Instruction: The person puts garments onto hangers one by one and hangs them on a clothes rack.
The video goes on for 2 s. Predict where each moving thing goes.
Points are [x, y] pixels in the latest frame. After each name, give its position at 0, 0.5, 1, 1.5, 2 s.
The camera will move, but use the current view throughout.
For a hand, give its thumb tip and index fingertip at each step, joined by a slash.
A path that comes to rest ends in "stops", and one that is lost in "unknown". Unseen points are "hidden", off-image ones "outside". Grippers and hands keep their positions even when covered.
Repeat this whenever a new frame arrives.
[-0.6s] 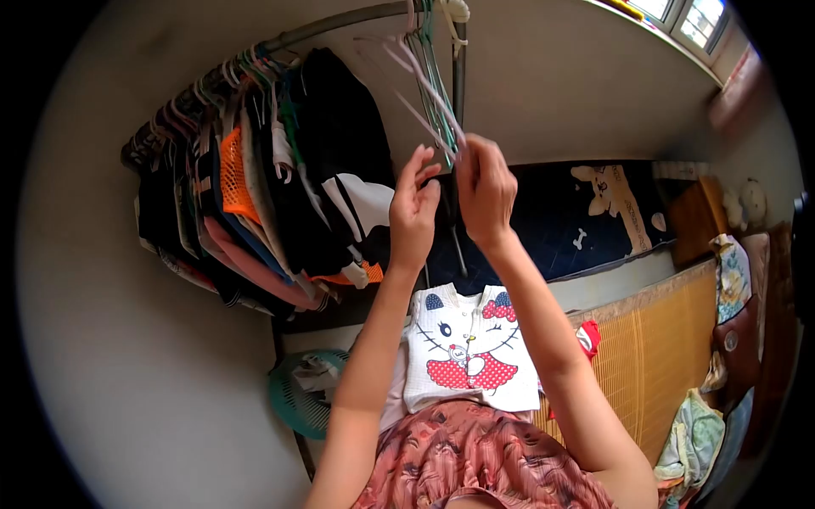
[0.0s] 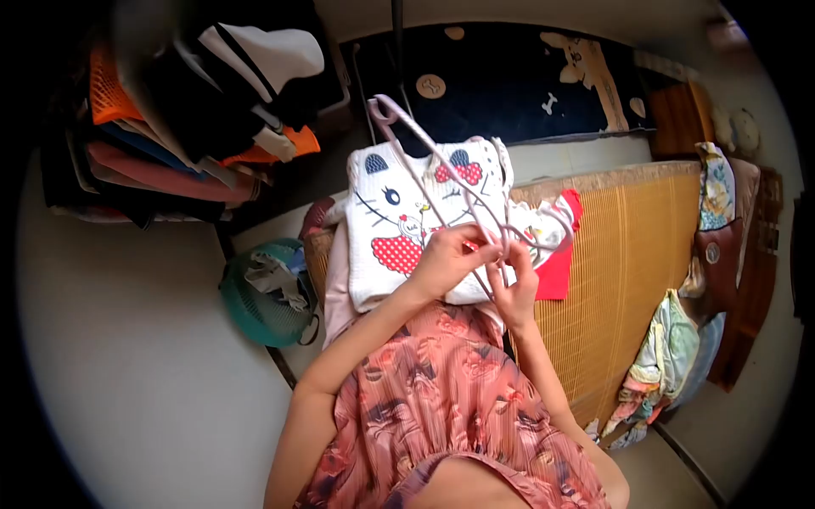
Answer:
pale pink plastic hangers: [461, 193] [507, 213] [513, 205] [526, 225] [533, 199]
white Hello Kitty vest: [423, 221] [443, 228] [432, 224] [432, 239] [428, 247]
left hand: [495, 250]/[498, 245] [377, 221]/[374, 201] [361, 226]/[366, 215] [345, 245]/[355, 232] [393, 213]/[390, 204]
right hand: [492, 265]/[500, 243] [494, 242]/[497, 222] [497, 243]/[503, 232] [516, 277]/[523, 265] [535, 254]/[535, 232]

